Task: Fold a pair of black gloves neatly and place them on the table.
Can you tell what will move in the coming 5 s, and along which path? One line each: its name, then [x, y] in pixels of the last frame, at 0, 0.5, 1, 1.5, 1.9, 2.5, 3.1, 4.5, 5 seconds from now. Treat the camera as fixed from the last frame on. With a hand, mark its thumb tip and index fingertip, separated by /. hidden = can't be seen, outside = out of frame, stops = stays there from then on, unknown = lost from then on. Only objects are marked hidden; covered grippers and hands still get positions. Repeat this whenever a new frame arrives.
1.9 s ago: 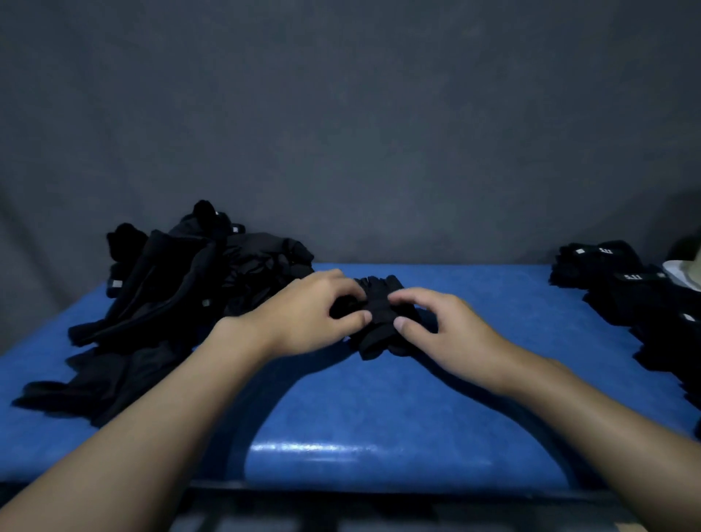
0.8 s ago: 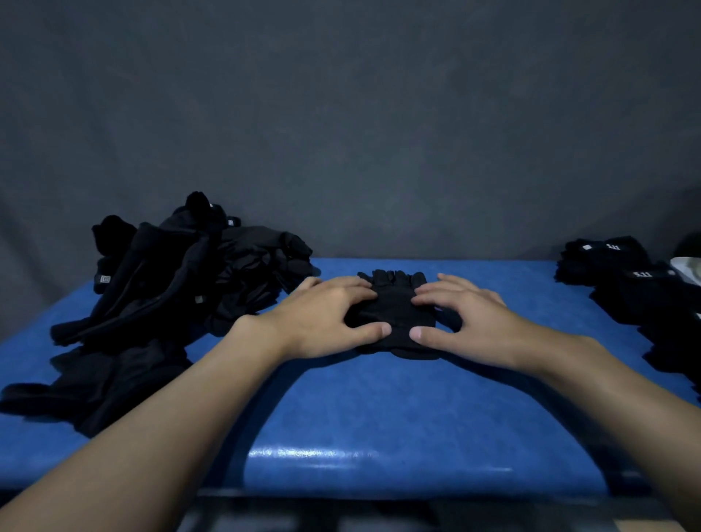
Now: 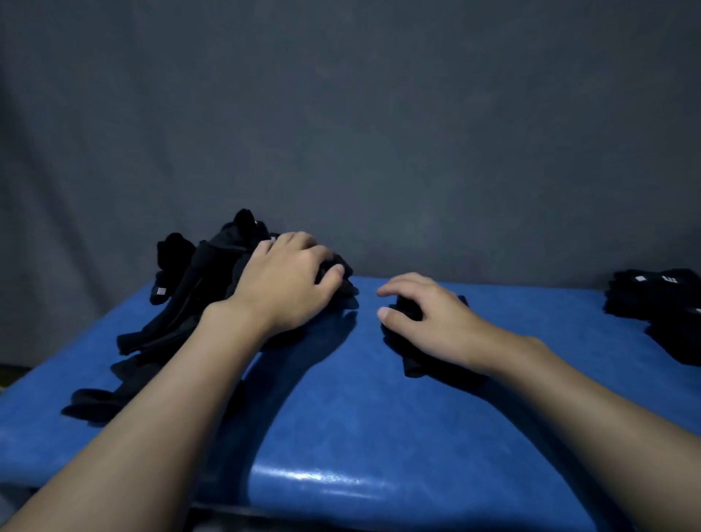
black fingerless glove: [334, 269] [326, 263] [348, 243] [426, 254] [461, 273] [458, 316] [481, 319] [511, 321] [505, 314]
left hand: [340, 263]/[333, 260] [328, 268]/[326, 263] [336, 249]/[341, 224] [379, 259]/[399, 245] [404, 275]/[422, 241] [417, 312]/[435, 299] [450, 310]/[465, 286] [467, 324]/[497, 286] [465, 331]/[484, 308]
right hand: [376, 305]/[373, 290] [335, 286]/[335, 267] [363, 267]/[359, 242] [443, 256]/[436, 241] [496, 283]/[463, 262] [483, 327]/[472, 304] [509, 311]/[497, 266] [519, 344]/[512, 296] [515, 360]/[502, 347]

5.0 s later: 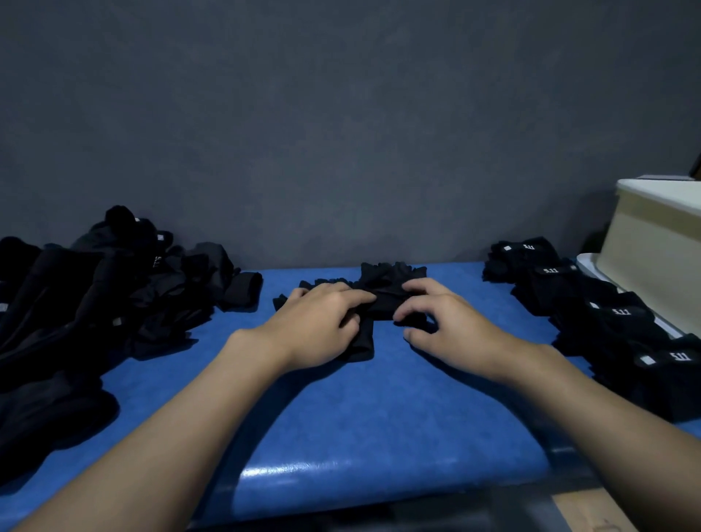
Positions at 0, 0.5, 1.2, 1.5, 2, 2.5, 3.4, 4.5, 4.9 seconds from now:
black fingerless glove: [389, 290] [420, 309] [428, 319] [429, 318] [435, 316] [430, 311] [415, 314] [390, 318] [390, 318]
black fingerless glove with 5.11 logo: [219, 276] [219, 276] [219, 276] [219, 276] [219, 276] [219, 276] [219, 276] [219, 276] [234, 269]
left hand: [356, 310]/[374, 287] [378, 308]/[398, 301] [406, 331]/[408, 307] [407, 335]/[399, 302] [423, 325]/[412, 293] [423, 333]/[405, 299] [353, 330]/[340, 292] [182, 305]/[197, 279] [195, 296]/[208, 271]
right hand: [402, 331]/[391, 321] [432, 326]/[417, 323] [417, 342]/[415, 318] [419, 343]/[421, 302] [425, 351]/[420, 290] [429, 347]/[423, 299] [415, 334]/[409, 296] [217, 324]/[218, 298] [233, 290]/[230, 265]

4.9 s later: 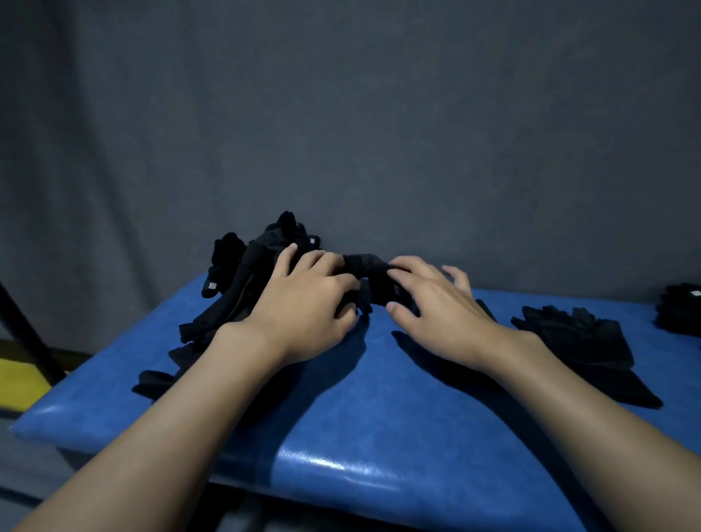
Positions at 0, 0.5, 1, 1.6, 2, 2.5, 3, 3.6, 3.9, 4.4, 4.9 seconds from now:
black fingerless glove: [455, 364] [455, 364] [455, 364] [455, 364] [455, 364] [455, 364] [455, 364] [465, 381] [462, 411] [467, 421] [467, 421]
black fingerless glove with 5.11 logo: [370, 276] [420, 269] [473, 298] [481, 281] [485, 282] [475, 291] [462, 313] [460, 334] [458, 358] stops
left hand: [359, 299]/[366, 278] [393, 294]/[395, 255] [462, 290]/[485, 260] [458, 275]/[482, 242] [455, 286]/[487, 279] [445, 281]/[473, 253] [447, 289]/[453, 254] [452, 336]/[449, 314] [448, 353]/[447, 332] [406, 332]/[424, 327] [409, 330]/[430, 334]
right hand: [388, 298]/[384, 273] [446, 283]/[428, 246] [504, 304]/[479, 281] [525, 295]/[501, 251] [525, 291]/[498, 242] [499, 303]/[500, 255] [470, 312]/[483, 274] [474, 338]/[469, 331] [470, 362]/[460, 351] [480, 358]/[474, 343] [478, 357]/[475, 320]

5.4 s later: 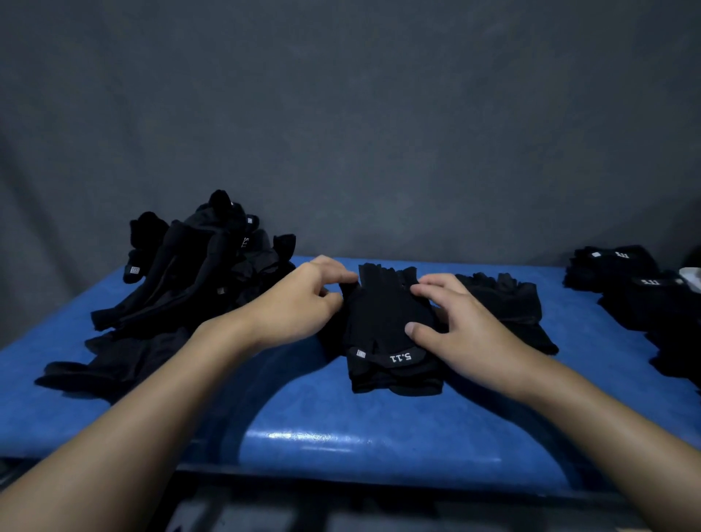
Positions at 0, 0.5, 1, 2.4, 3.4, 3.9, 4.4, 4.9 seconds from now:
black fingerless glove: [394, 380] [394, 380] [394, 380] [394, 380] [391, 380] [394, 361] [391, 340] [390, 336]
black fingerless glove with 5.11 logo: [383, 318] [390, 328] [389, 331] [389, 331] [387, 332] [393, 333] [392, 328] [388, 320]
left hand: [337, 293]/[359, 279] [365, 309]/[370, 292] [381, 353]/[376, 309] [381, 365]/[390, 330] [374, 396]/[383, 334] [369, 377]/[394, 338] [370, 314]/[364, 326] [372, 313]/[363, 272]
right hand: [404, 323]/[409, 284] [406, 318]/[405, 290] [396, 354]/[392, 309] [399, 355]/[386, 311] [417, 379]/[398, 364] [423, 343]/[400, 347] [412, 334]/[410, 322] [403, 301]/[406, 285]

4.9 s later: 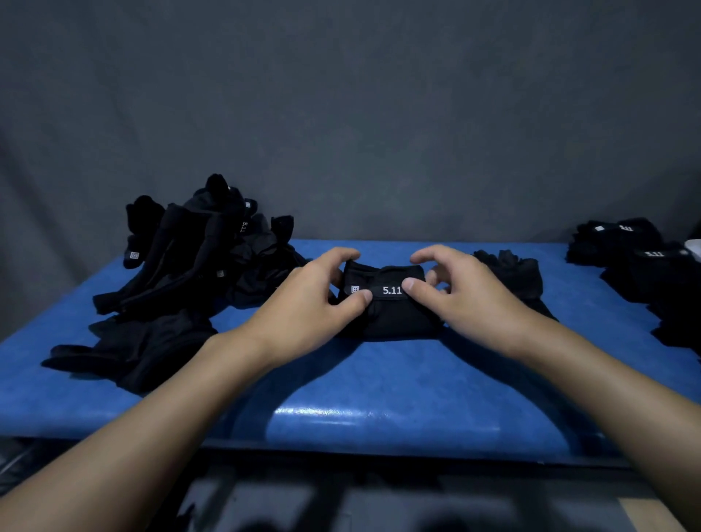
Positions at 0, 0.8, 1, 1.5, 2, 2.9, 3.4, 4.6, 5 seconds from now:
black fingerless glove: [390, 314] [387, 315] [386, 316] [399, 314] [396, 312] [398, 314] [397, 312] [522, 255] [522, 249]
black fingerless glove: [513, 281] [513, 281] [513, 281] [513, 281] [463, 272] [415, 257] [384, 246] [396, 242] [396, 242]
black fingerless glove with 5.11 logo: [388, 298] [387, 303] [386, 305] [397, 303] [394, 303] [395, 303] [395, 301] [524, 248] [523, 242]
left hand: [371, 291]/[362, 251] [373, 310]/[375, 285] [375, 314]/[375, 288] [376, 316]/[373, 291] [372, 321]/[371, 292] [372, 320]/[377, 292] [372, 320]/[380, 285] [511, 254]/[506, 229] [513, 251]/[504, 226]
right hand: [402, 278]/[406, 263] [390, 311]/[384, 271] [387, 315]/[384, 275] [440, 270]/[449, 253] [441, 271]/[450, 247] [428, 286]/[428, 258] [419, 249]/[409, 235] [523, 250]/[525, 222] [521, 245]/[528, 229]

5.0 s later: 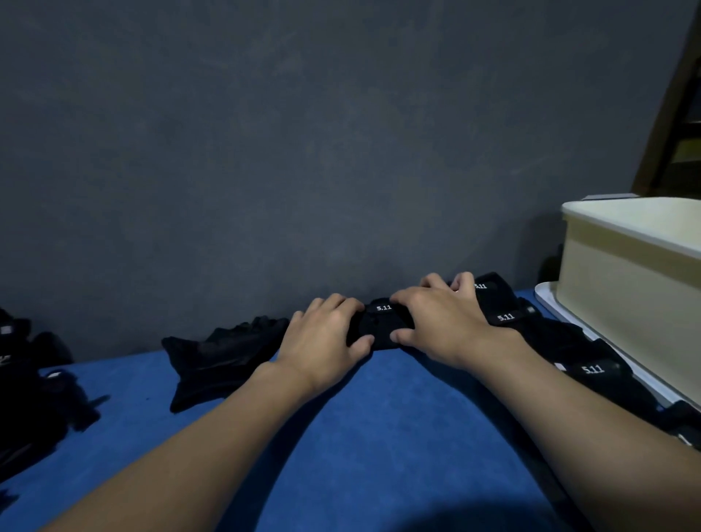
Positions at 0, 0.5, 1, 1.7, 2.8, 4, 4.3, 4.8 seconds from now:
black fingerless glove: [382, 329] [382, 326] [351, 330] [372, 330] stops
black fingerless glove: [222, 360] [222, 360] [222, 360] [208, 370] [130, 477] outside stops
black fingerless glove with 5.11 logo: [382, 320] [382, 317] [350, 321] [369, 322] stops
left hand: [374, 332]/[364, 302] [375, 327]/[365, 293] [300, 334]/[303, 310] [169, 423]/[196, 378] [137, 507]/[167, 484] outside outside outside
right hand: [382, 323]/[388, 302] [385, 321]/[390, 303] [350, 322]/[344, 287] [238, 421]/[238, 387] [213, 484]/[205, 500] outside outside outside

